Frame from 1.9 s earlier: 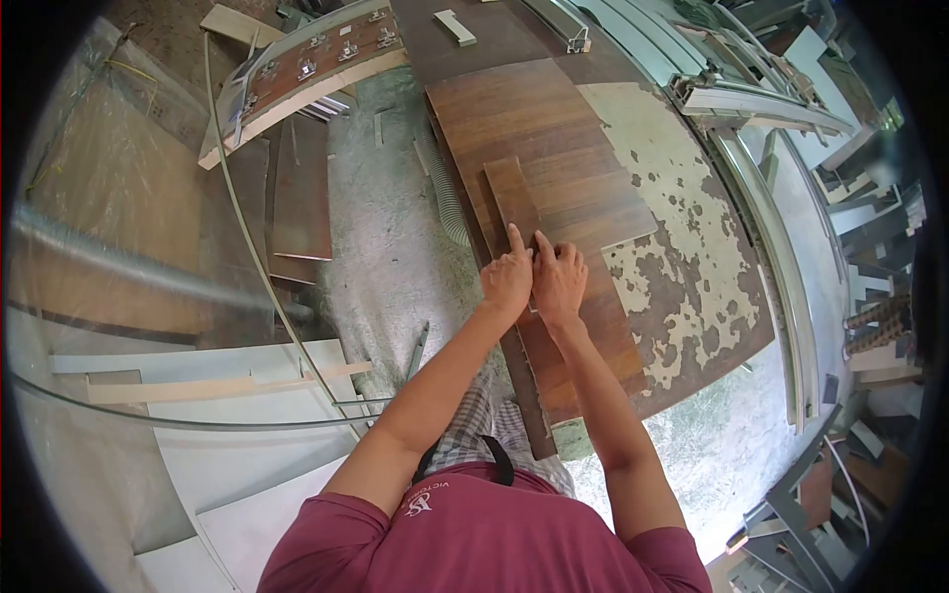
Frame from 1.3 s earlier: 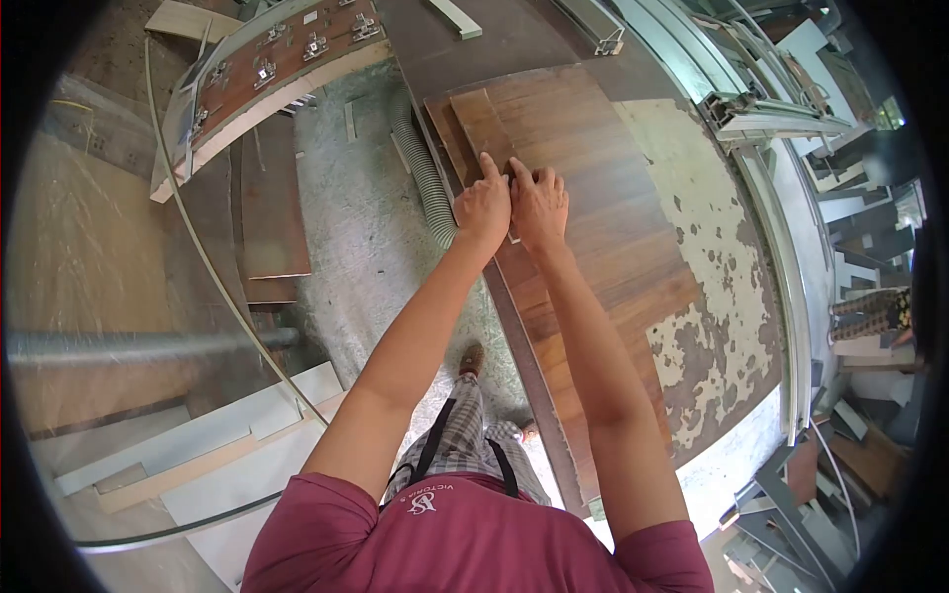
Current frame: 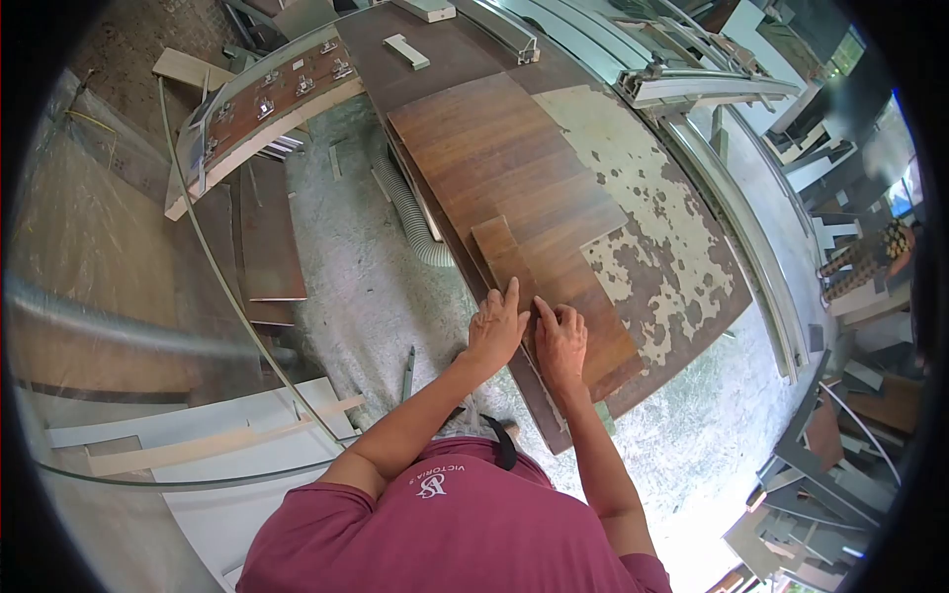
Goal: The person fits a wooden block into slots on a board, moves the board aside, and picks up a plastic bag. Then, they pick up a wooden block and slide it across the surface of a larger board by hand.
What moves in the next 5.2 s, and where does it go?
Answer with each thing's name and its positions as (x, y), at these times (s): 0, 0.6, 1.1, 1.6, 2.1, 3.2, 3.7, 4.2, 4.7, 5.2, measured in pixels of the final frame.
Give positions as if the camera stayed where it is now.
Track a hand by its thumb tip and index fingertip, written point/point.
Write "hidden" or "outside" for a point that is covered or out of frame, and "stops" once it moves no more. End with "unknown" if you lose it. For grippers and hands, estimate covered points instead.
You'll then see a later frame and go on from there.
narrow brown wooden block: (519, 295) (461, 160) (457, 123) (521, 225) (542, 266) (467, 111) (552, 228) (544, 197) (487, 113) (494, 121)
left hand: (526, 316)/(511, 278) (477, 176)/(462, 155) (471, 134)/(456, 121) (535, 256)/(517, 222) unknown
right hand: (542, 322)/(540, 299) (489, 181)/(484, 164) (480, 141)/(476, 128) (551, 259)/(547, 238) (553, 321)/(573, 291) (485, 141)/(493, 122) (560, 284)/(577, 252) (554, 247)/(567, 219) (501, 146)/(508, 126) (505, 157)/(514, 131)

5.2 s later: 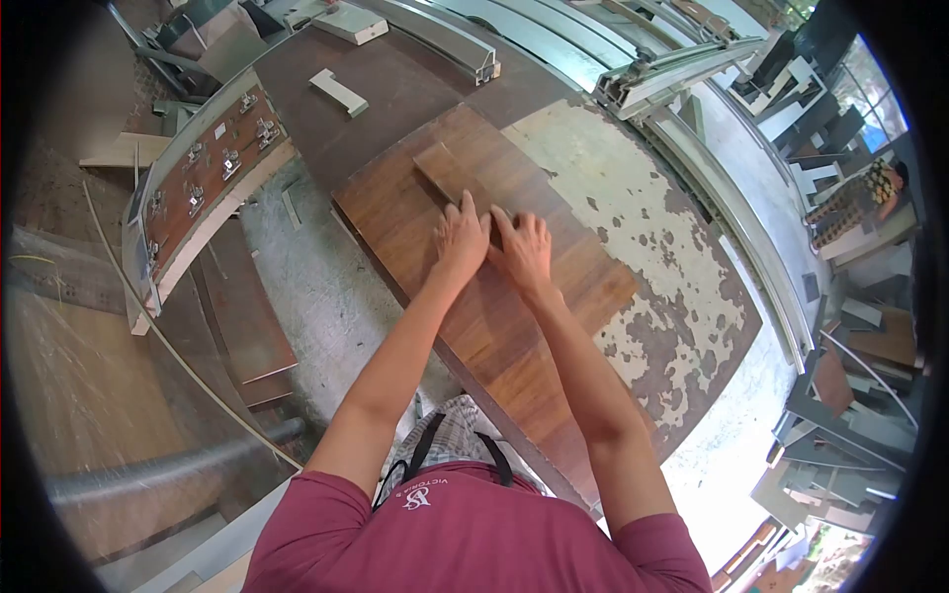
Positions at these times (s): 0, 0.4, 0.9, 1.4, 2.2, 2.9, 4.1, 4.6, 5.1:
narrow brown wooden block: (467, 194) (570, 324) (550, 243) (483, 141) (565, 299) (506, 207) (536, 345) (511, 252) (427, 173)
left hand: (488, 217)/(465, 192) (580, 363)/(568, 319) (562, 275)/(552, 243) (496, 164)/(483, 142) (575, 342)/(566, 302) (522, 239)/(509, 210) (557, 382)/(542, 347) (531, 288)/(517, 257) (443, 192)/(428, 172)
right hand: (490, 243)/(496, 208) (574, 383)/(592, 352) (561, 301)/(575, 270) (499, 184)/(504, 157) (567, 364)/(587, 332) (524, 269)/(533, 231) (556, 399)/(569, 366) (531, 310)/(541, 277) (448, 214)/(451, 183)

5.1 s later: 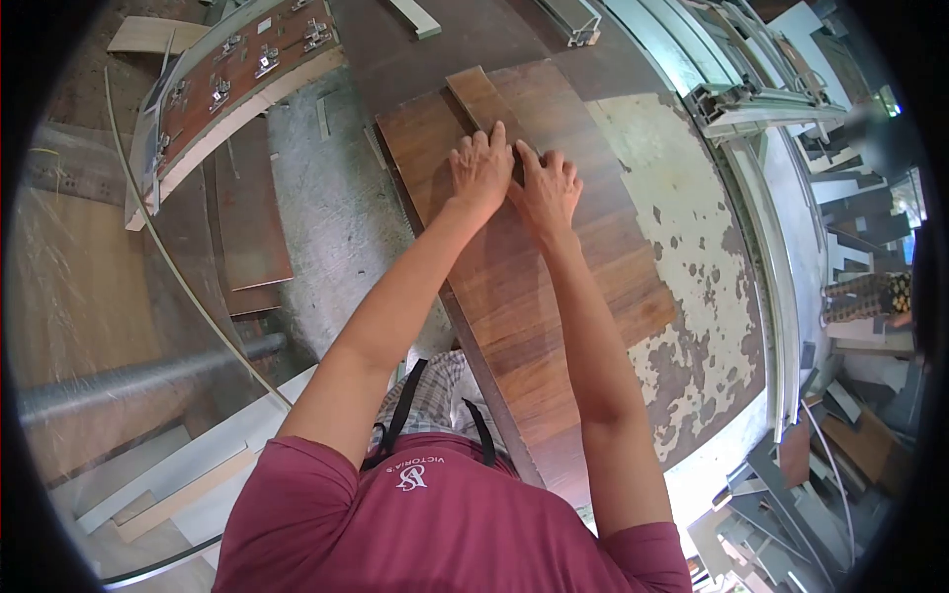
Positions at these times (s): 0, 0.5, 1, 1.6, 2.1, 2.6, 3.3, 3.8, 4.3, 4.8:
narrow brown wooden block: (497, 126) (546, 288) (574, 352) (479, 131) (493, 177) (562, 389) (514, 253) (468, 143) (540, 330) (562, 428)
left hand: (509, 152)/(498, 124) (559, 323)/(548, 288) (580, 382)/(576, 349) (498, 157)/(485, 130) (507, 199)/(498, 170) (573, 410)/(564, 382) (525, 284)/(514, 251) (477, 164)/(468, 139) (550, 361)/(543, 328) (564, 456)/(561, 430)
right hand: (509, 179)/(522, 146) (559, 350)/(574, 319) (573, 404)/(596, 379) (495, 187)/(508, 151) (516, 228)/(524, 195) (568, 434)/(587, 412) (532, 305)/(539, 276) (484, 190)/(490, 159) (554, 384)/(565, 352) (563, 470)/(578, 448)

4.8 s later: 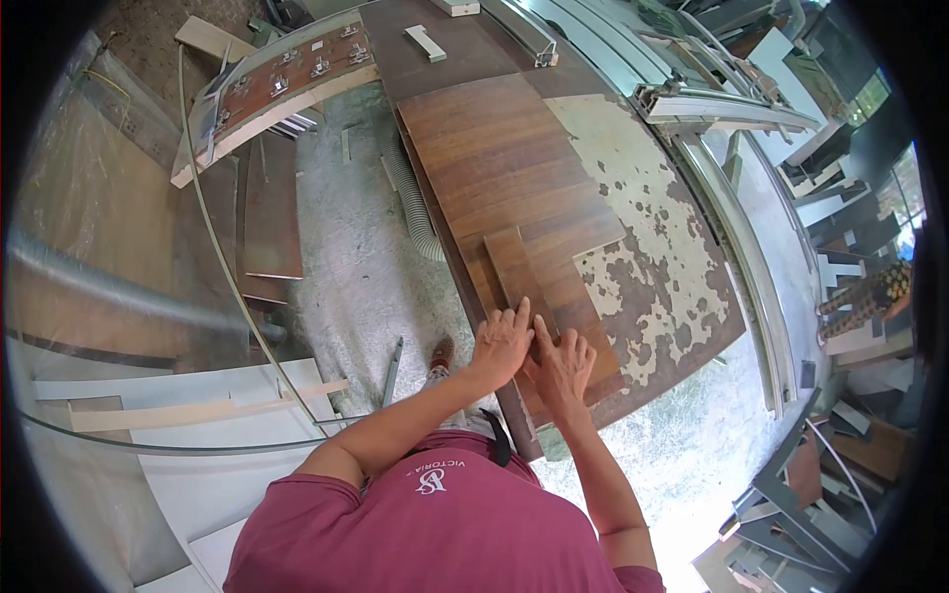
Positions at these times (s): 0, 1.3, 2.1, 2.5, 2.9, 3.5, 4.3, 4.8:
narrow brown wooden block: (523, 296) (476, 192) (478, 246) (430, 132) (437, 120) (551, 334) (475, 151) (461, 107)
left hand: (530, 334)/(523, 298) (487, 222)/(479, 195) (490, 281)/(482, 251) (436, 152)/(432, 135) (440, 134)/(436, 118) (549, 368)/(545, 326) (483, 173)/(472, 152) (465, 117)/(454, 104)
right hand: (531, 353)/(541, 316) (491, 245)/(496, 210) (488, 299)/(496, 265) (438, 168)/(442, 145) (438, 146)/(447, 128) (550, 396)/(567, 362) (481, 195)/(490, 169) (463, 138)/(470, 117)

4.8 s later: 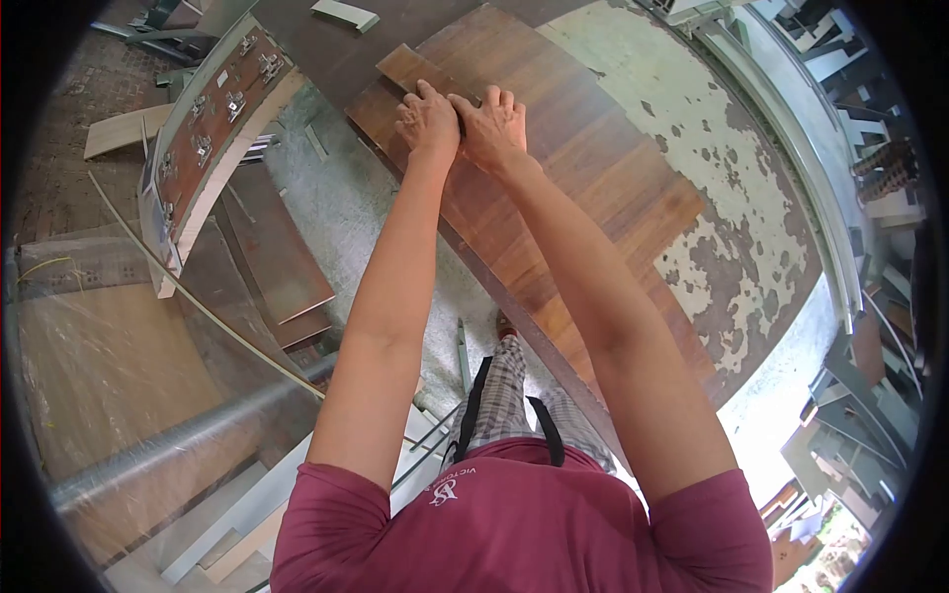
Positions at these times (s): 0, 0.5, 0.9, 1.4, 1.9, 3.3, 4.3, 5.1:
narrow brown wooden block: (433, 89) (641, 331) (649, 322) (505, 140) (489, 115) (588, 181) (606, 175) (610, 149)
left hand: (444, 99)/(420, 85) (639, 346)/(625, 318) (650, 340)/(634, 315) (518, 149)/(488, 131) (484, 109)/(463, 100) (585, 186)/(557, 164) (606, 183)/(578, 159) (609, 154)/(581, 132)
right hand: (457, 134)/(453, 100) (651, 387)/(666, 358) (658, 385)/(674, 353) (537, 191)/(535, 152) (498, 153)/(505, 111) (608, 226)/(610, 198) (630, 224)/(633, 189) (630, 195)/(629, 164)

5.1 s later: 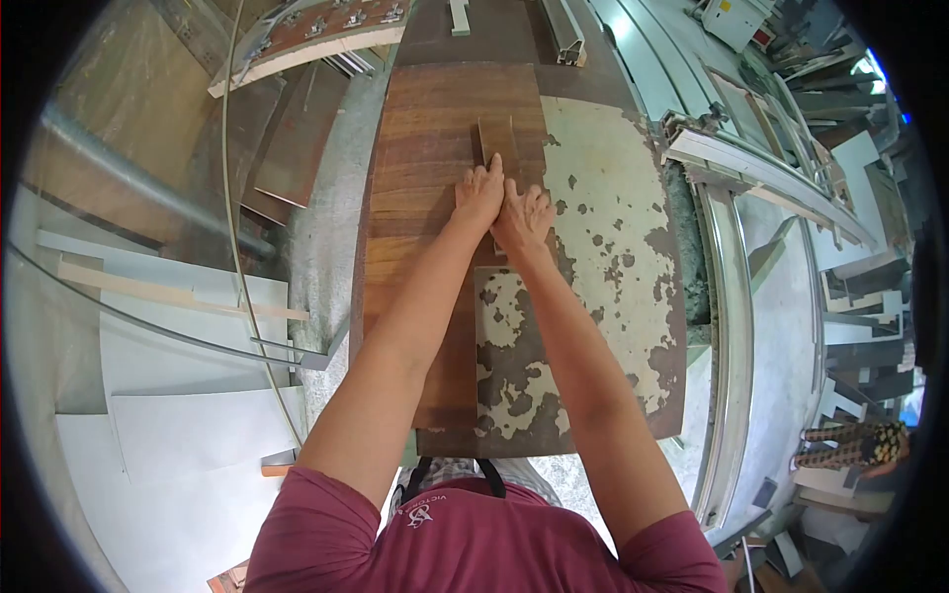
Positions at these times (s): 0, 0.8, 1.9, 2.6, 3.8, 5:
narrow brown wooden block: (503, 173) (518, 104) (527, 178) (528, 105) (468, 240) (464, 170)
left hand: (500, 177)/(495, 156) (511, 99)/(507, 95) (524, 185)/(518, 161) (526, 101)/(524, 100) (470, 252)/(468, 225) (467, 188)/(463, 172)
right hand: (494, 210)/(508, 191) (504, 125)/(521, 110) (519, 216)/(534, 196) (517, 128)/(533, 110) (451, 286)/(473, 261) (459, 219)/(473, 190)

